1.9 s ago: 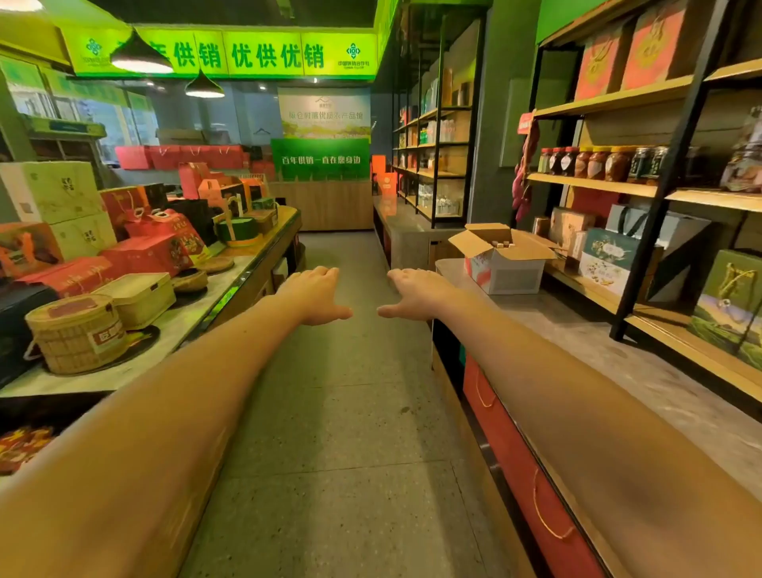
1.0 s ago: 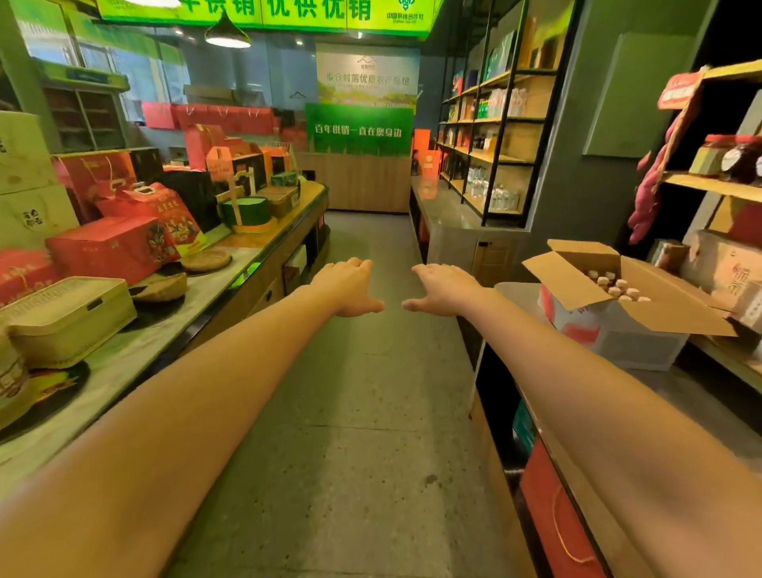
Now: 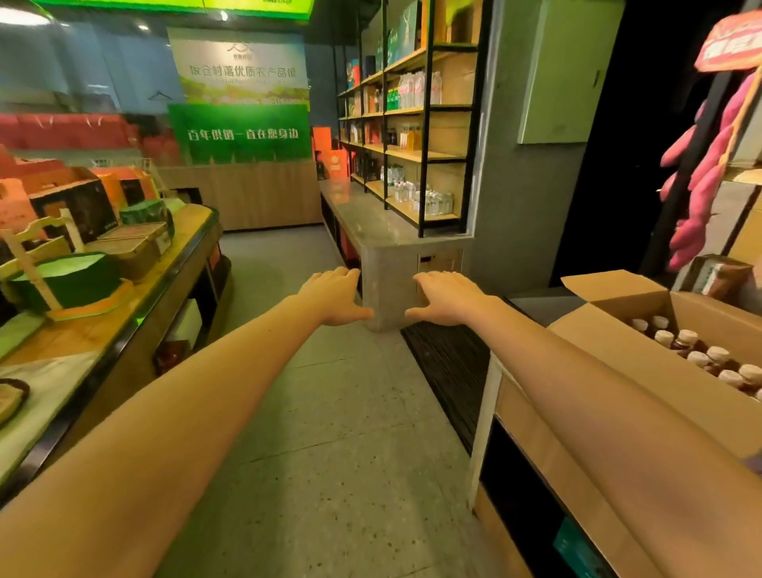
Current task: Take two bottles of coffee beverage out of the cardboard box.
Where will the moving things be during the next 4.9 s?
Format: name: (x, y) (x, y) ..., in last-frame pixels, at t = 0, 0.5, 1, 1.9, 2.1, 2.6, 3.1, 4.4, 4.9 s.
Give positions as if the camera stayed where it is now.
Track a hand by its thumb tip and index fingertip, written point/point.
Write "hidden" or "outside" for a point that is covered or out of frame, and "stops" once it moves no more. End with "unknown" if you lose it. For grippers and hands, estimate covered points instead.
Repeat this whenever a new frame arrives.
Nescafe coffee bottle: hidden hidden hidden hidden (681, 337) (682, 349) (681, 354) (582, 182) (416, 169)
Nescafe coffee bottle: hidden hidden hidden (705, 347) (705, 347) (706, 364) (703, 366) (611, 180) (438, 165)
left hand: (377, 306)/(360, 264) (466, 237)/(457, 212) (582, 228)/(585, 207) (701, 328)/(713, 313) (693, 333)/(696, 322) (684, 352)/(688, 346) (680, 354)/(685, 350) (586, 171)/(590, 169) (423, 157)/(423, 156)
right hand: (406, 309)/(418, 274) (485, 240)/(496, 222) (605, 237)/(629, 224) (704, 340)/(728, 338) (704, 349)/(730, 348) (695, 366)/(707, 364) (692, 370)/(702, 368) (609, 172)/(609, 169) (441, 154)/(439, 155)

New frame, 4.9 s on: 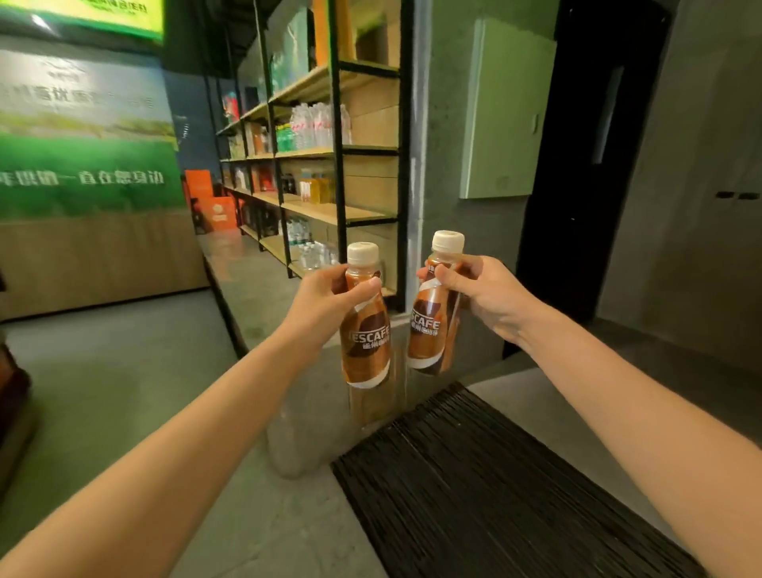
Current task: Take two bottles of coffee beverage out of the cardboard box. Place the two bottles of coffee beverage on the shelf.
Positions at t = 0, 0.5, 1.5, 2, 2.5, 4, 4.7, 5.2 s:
Nescafe coffee bottle: (364, 318) (155, 265) (156, 195) (219, 191) (269, 189) (309, 193) (325, 193) (327, 193)
Nescafe coffee bottle: (435, 306) (214, 256) (182, 193) (237, 189) (279, 188) (312, 193) (329, 193) (334, 194)
left hand: (379, 280)/(379, 274) (156, 235)/(159, 232) (159, 180)/(160, 179) (220, 181)/(222, 180) (274, 181)/(278, 181) (310, 205)/(315, 206) (326, 204)/(333, 206) (327, 204)/(334, 205)
right hand: (431, 269)/(423, 270) (199, 227)/(199, 229) (176, 179)/(175, 178) (234, 178)/(235, 180) (281, 181)/(282, 181) (310, 202)/(321, 200) (324, 203)/(334, 205) (328, 205)/(339, 207)

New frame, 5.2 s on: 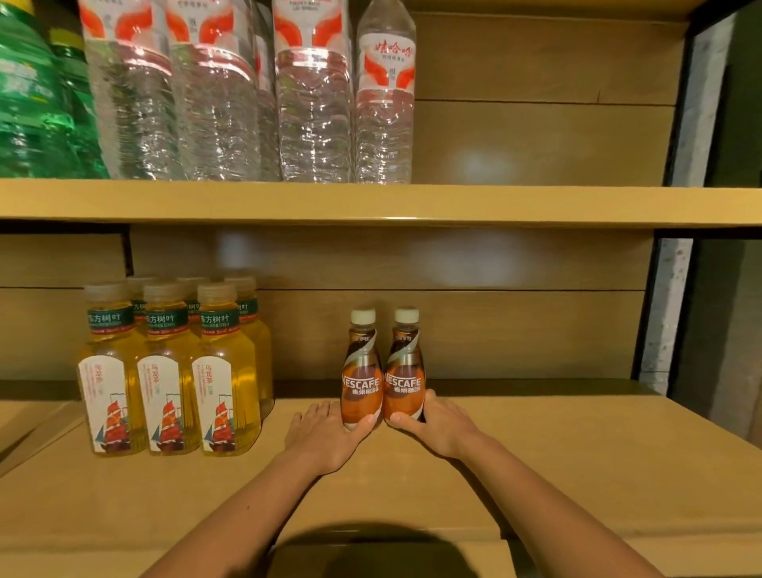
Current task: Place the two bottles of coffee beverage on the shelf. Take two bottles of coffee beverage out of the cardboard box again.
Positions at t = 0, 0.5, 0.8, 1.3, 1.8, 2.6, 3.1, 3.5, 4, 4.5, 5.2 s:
Nescafe coffee bottle: (362, 371) (360, 383) (363, 402) hidden hidden hidden hidden hidden hidden hidden hidden
left hand: (375, 415)/(346, 400) (386, 427)/(355, 396) (615, 510)/(543, 410) unknown
right hand: (385, 416)/(407, 405) (445, 430)/(466, 386) (664, 528)/(666, 449) unknown

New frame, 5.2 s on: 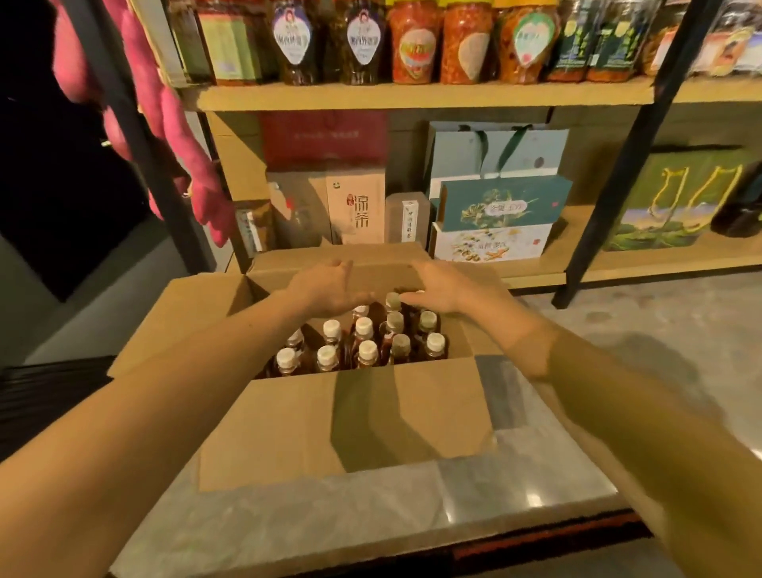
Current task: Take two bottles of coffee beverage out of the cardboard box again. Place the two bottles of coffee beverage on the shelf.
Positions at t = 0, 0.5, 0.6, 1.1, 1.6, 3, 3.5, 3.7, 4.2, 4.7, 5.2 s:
Nescafe coffee bottle: (392, 312) (392, 312) (353, 307) (358, 315) (357, 312) (121, 196) hidden hidden hidden hidden hidden
Nescafe coffee bottle: hidden (387, 308) (388, 310) (387, 318) (380, 319) (177, 195) outside hidden hidden hidden hidden
left hand: (376, 291)/(351, 255) (360, 304)/(350, 284) (358, 307)/(351, 290) (361, 323)/(366, 312) (363, 324)/(368, 311) (88, 152)/(87, 160) unknown
right hand: (398, 297)/(400, 271) (384, 305)/(390, 292) (387, 310)/(392, 296) (387, 323)/(385, 312) (375, 323)/(372, 312) (136, 145)/(120, 139) unknown

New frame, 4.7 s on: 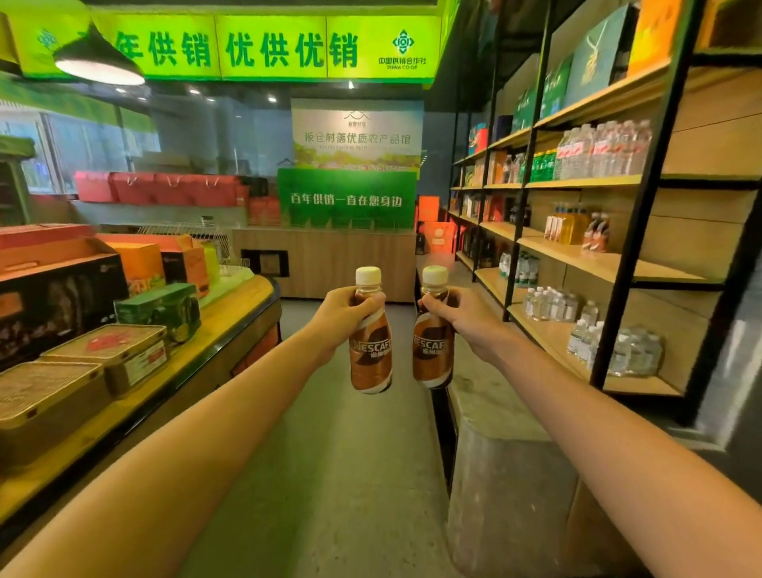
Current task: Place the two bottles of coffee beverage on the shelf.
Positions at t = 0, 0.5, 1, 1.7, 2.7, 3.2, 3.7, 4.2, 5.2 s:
Nescafe coffee bottle: (370, 333) (372, 274) (396, 253) (466, 236) (538, 224) (557, 228) (562, 229) (578, 233) (584, 232)
Nescafe coffee bottle: (433, 330) (409, 277) (423, 256) (484, 238) (538, 222) (557, 225) (562, 228) (572, 229) (580, 228)
left hand: (383, 293)/(383, 297) (377, 250)/(378, 251) (403, 235)/(404, 236) (469, 224)/(472, 225) (548, 215)/(555, 217) (568, 220)/(574, 221) (560, 240)/(568, 245) (576, 248)/(581, 250) (581, 247)/(584, 246)
right hand: (417, 294)/(417, 294) (398, 253)/(399, 252) (418, 236)/(419, 235) (481, 226)/(483, 227) (557, 219)/(563, 220) (573, 223)/(577, 224) (565, 247)/(580, 251) (577, 250)/(588, 256) (581, 249)/(600, 256)

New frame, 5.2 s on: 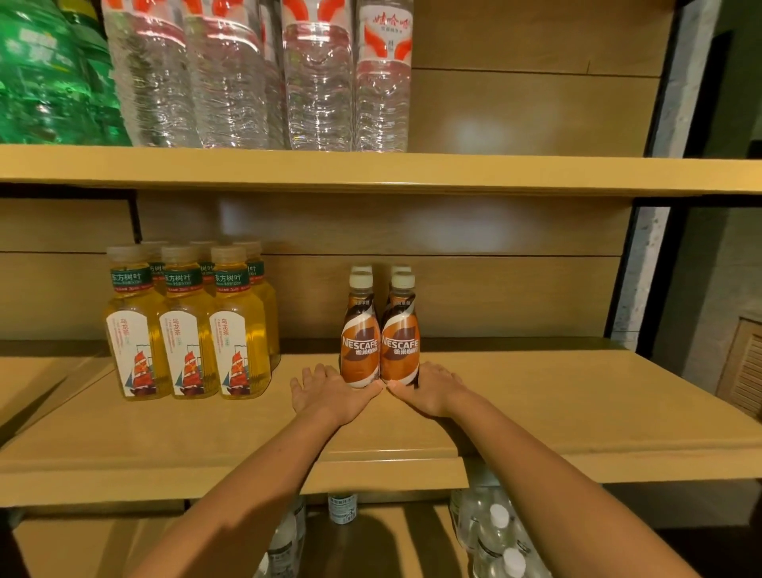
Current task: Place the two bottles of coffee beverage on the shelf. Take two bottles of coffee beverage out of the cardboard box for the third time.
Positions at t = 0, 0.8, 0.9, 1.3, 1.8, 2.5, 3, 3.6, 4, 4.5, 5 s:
Nescafe coffee bottle: (360, 334) (374, 378) hidden hidden hidden hidden hidden hidden hidden hidden hidden
Nescafe coffee bottle: (400, 333) (424, 376) hidden hidden hidden hidden hidden hidden hidden hidden hidden
left hand: (381, 379)/(326, 364) outside outside unknown
right hand: (385, 384)/(411, 376) outside outside unknown

